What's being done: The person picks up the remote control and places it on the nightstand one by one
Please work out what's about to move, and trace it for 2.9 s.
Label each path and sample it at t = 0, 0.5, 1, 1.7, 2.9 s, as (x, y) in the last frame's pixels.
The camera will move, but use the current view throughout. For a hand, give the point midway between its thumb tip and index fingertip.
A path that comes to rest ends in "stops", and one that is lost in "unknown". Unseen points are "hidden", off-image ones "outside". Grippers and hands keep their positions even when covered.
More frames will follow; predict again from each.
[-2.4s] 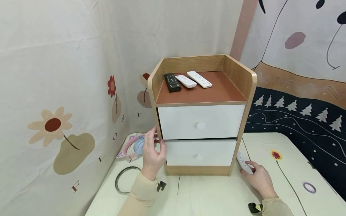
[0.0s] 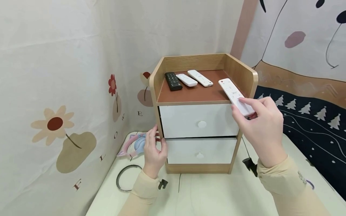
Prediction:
white remote control: (236, 97) (227, 92) (219, 85) (216, 80) (210, 76)
right hand: (234, 104) (225, 95) (219, 89) (215, 85) (207, 77)

